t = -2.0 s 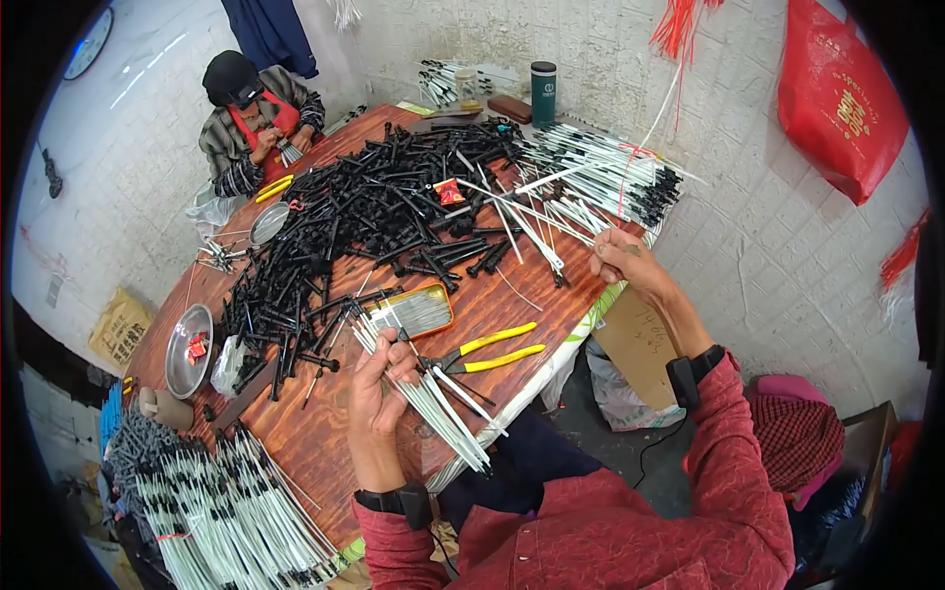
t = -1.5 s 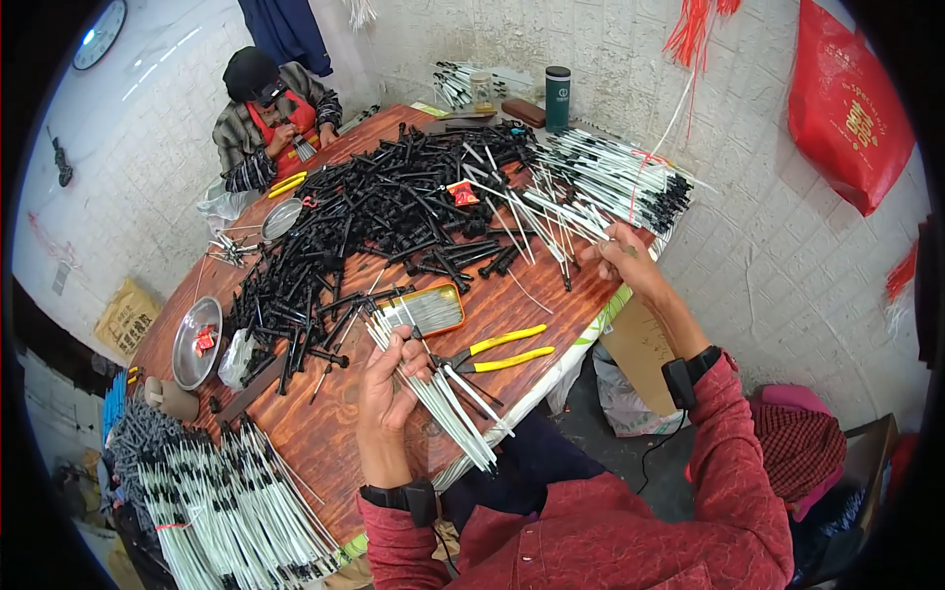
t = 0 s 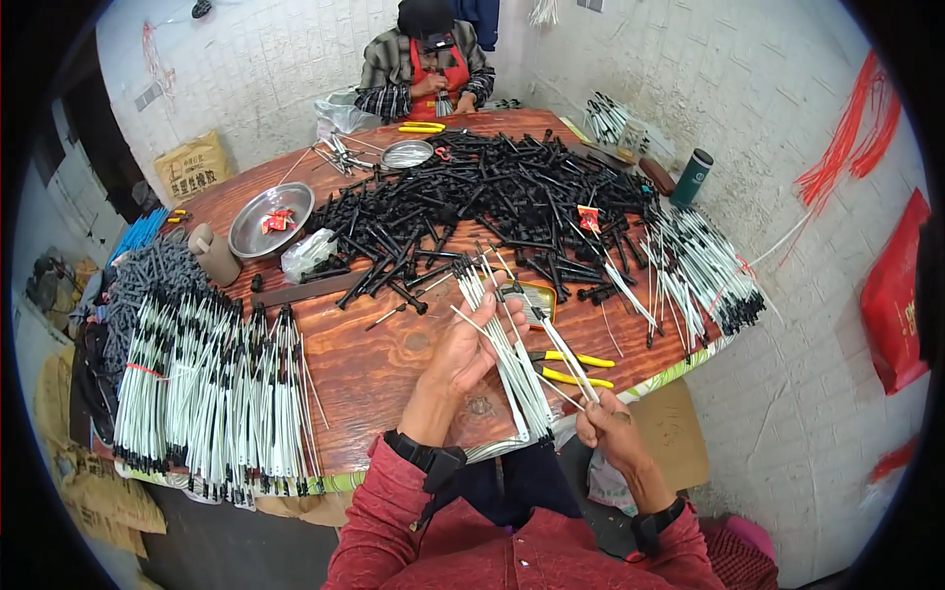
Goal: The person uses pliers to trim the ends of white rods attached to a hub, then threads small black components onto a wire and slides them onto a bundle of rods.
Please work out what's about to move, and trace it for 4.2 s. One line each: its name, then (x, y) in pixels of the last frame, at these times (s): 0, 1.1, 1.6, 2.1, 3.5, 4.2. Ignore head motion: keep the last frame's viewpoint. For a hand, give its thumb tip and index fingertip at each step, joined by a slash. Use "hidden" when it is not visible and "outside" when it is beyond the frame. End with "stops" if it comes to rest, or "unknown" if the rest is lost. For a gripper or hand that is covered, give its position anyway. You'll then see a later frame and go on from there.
bundle of white rods with black tips: (503, 347) (489, 491) (462, 402) (461, 387) stops
white hinged umbrella rib: (626, 289) (626, 289) (626, 289) (619, 268) (724, 277) (645, 359)
left hand: (488, 297)/(502, 281) (507, 479)/(518, 465) (460, 349)/(465, 344) (454, 334)/(457, 326) stops
right hand: (591, 400)/(582, 405) (498, 510)/(506, 471) (577, 378)/(574, 369) (661, 303)/(663, 295) (745, 325)/(753, 321) (671, 388)/(667, 386)

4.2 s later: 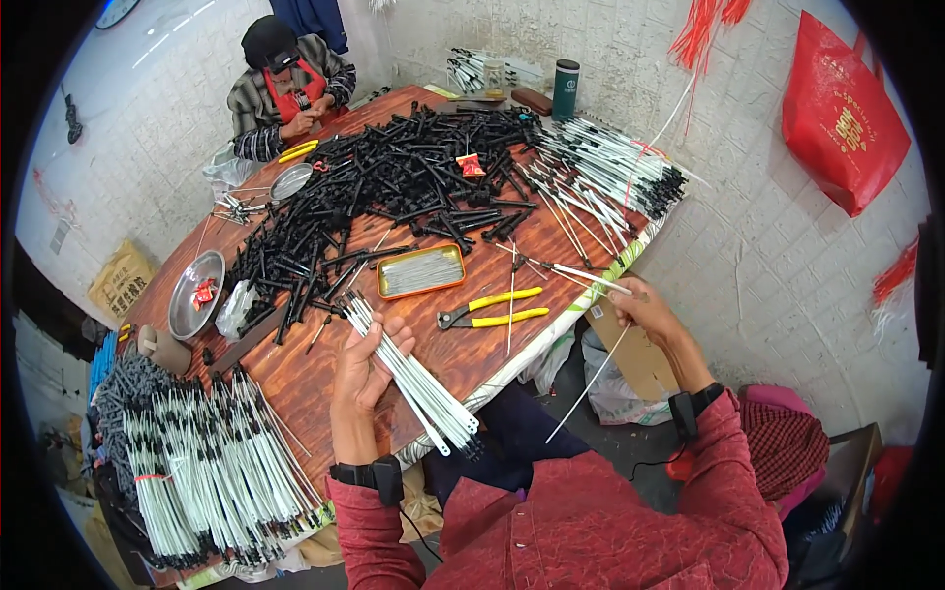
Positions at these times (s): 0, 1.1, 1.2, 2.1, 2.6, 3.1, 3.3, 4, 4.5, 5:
bundle of white rods with black tips: (408, 372) (399, 358) (388, 360) (365, 383) (382, 392) (363, 395) (391, 420) (420, 374) (415, 374) (444, 458)
white hinged umbrella rib: (573, 274) (426, 333) (416, 345) (420, 359) (401, 400) (423, 393) (429, 417) hidden hidden hidden
yellow-handled pliers: (492, 311) (492, 311) (492, 311) (492, 311) (492, 311) (492, 311) (492, 311) (480, 312) (518, 296) (528, 288)
left hand: (376, 325)/(380, 318) (363, 324)/(368, 309) (346, 328)/(347, 313) (321, 347)/(314, 330) (357, 360)/(358, 339) (342, 361)/(352, 336) (377, 389)/(390, 365) (404, 337)/(411, 318) (409, 346)/(418, 324) (458, 468)/(470, 458)
right hand: (614, 292)/(611, 291) (480, 361)/(483, 367) (473, 370)/(474, 375) (507, 400)/(489, 388) (451, 426)/(469, 438) (475, 418)/(458, 406) (485, 398)/(468, 357) (478, 346)/(473, 326) (516, 311)/(507, 285) (473, 501)/(428, 458)

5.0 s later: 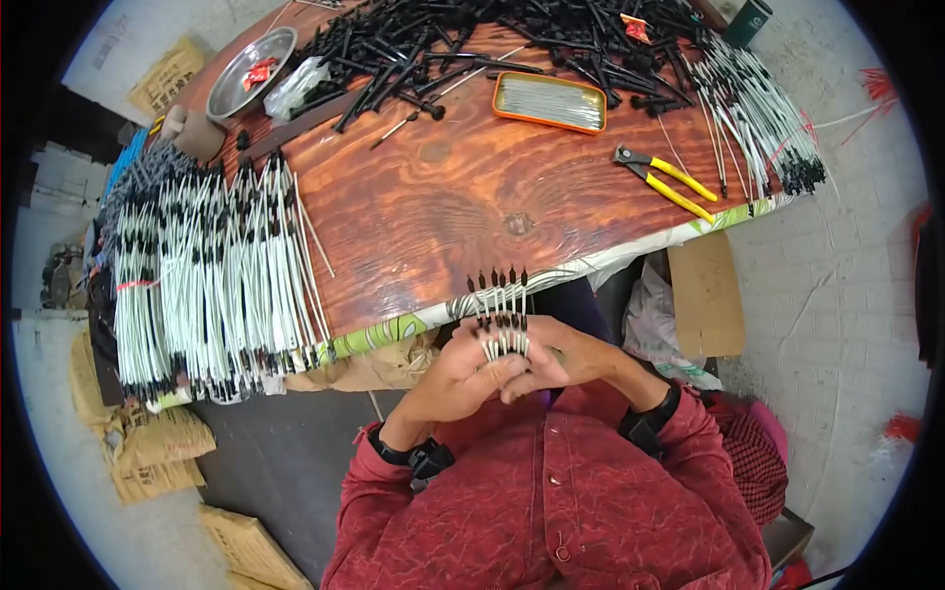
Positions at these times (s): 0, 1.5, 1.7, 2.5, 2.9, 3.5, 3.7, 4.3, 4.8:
bundle of white rods with black tips: (502, 336) (492, 341) (490, 344) (487, 341) (486, 341) (482, 334) stops
yellow-handled pliers: (664, 180) (664, 180) (664, 180) (664, 180) (664, 180) (682, 178) (697, 184) stops
left hand: (522, 358)/(538, 350) (508, 328)/(522, 315) (503, 328)/(525, 324) (496, 318)/(515, 323) (495, 321)/(513, 326) (485, 318)/(504, 314) (485, 320)/(501, 313) (486, 326)/(503, 320) (495, 321)/(513, 313)
right hand: (508, 397)/(477, 327) (485, 310)/(469, 283) (479, 307)/(461, 287) (478, 304)/(465, 293) (477, 308)/(466, 285) (679, 188)/(688, 166) (641, 156)/(644, 140) (563, 129)/(563, 127) (571, 116)/(575, 110)

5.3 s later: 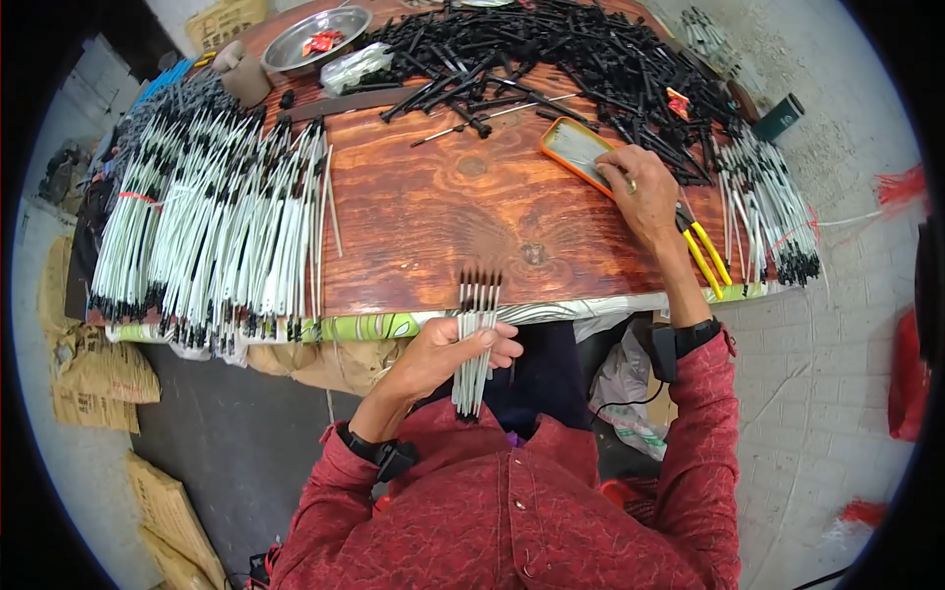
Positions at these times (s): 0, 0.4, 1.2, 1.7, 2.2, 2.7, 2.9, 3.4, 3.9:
bundle of white rods with black tips: (474, 345) (463, 347) hidden hidden (465, 350) (462, 351) (471, 347) (447, 363) (440, 368)
white hinged umbrella rib: hidden hidden (731, 233) (735, 250) (748, 263) (621, 352) (526, 374) (495, 389) (489, 360)
right hand: (609, 165)/(609, 161) (720, 212)/(724, 212) (751, 257)/(760, 268) (751, 298)/(740, 310) (774, 338)/(758, 320) (658, 412)/(652, 398) (577, 434)/(578, 420) (541, 445)/(546, 433) (534, 418)/(550, 416)

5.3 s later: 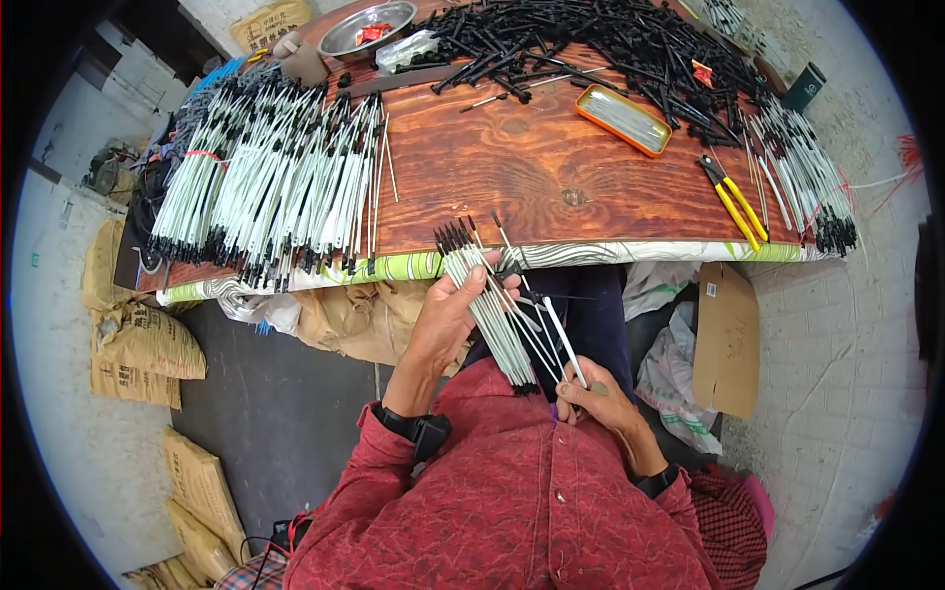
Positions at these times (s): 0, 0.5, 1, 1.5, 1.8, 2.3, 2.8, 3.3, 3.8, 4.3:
bundle of white rods with black tips: (489, 307) (488, 304) (498, 318) (522, 293) stops
left hand: (479, 268)/(496, 255) (482, 275)/(504, 259) (508, 319)/(531, 308) (537, 267)/(550, 267) (539, 272)/(554, 270) (535, 271)/(555, 273) (537, 269)/(555, 281) stops
right hand: (561, 387)/(566, 387) (552, 379)/(559, 378) (537, 355)/(546, 311) (575, 297)/(575, 284) (557, 249)/(547, 227) (531, 247)/(522, 232) (532, 245)/(525, 232) (522, 247)/(510, 230) (523, 248)/(508, 232) (622, 119)/(620, 112)

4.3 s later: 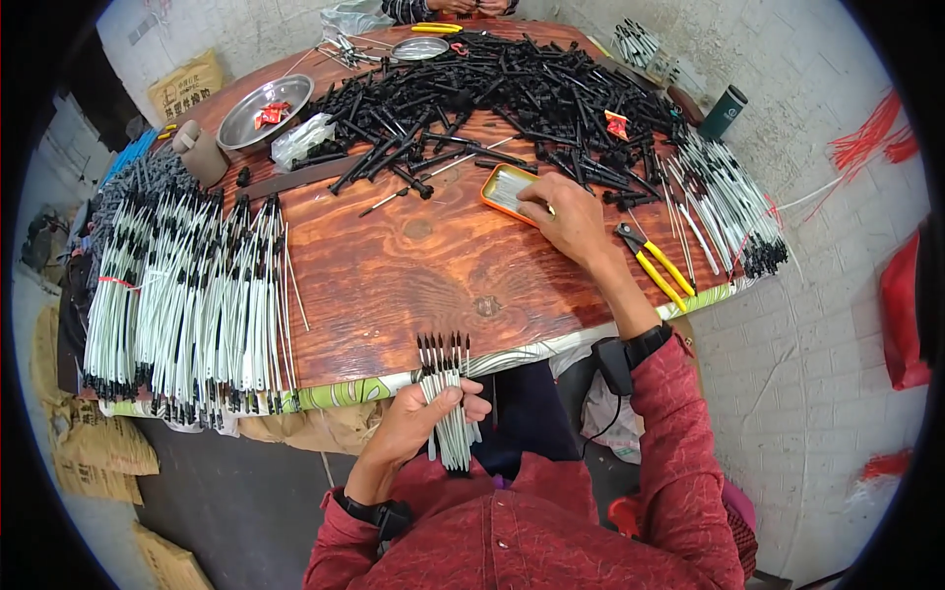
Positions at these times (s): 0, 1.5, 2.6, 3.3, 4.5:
right hand: (531, 201)/(528, 192) (556, 206)/(553, 199) (496, 354)/(473, 348) (494, 353)/(472, 346) (477, 355)/(464, 349)

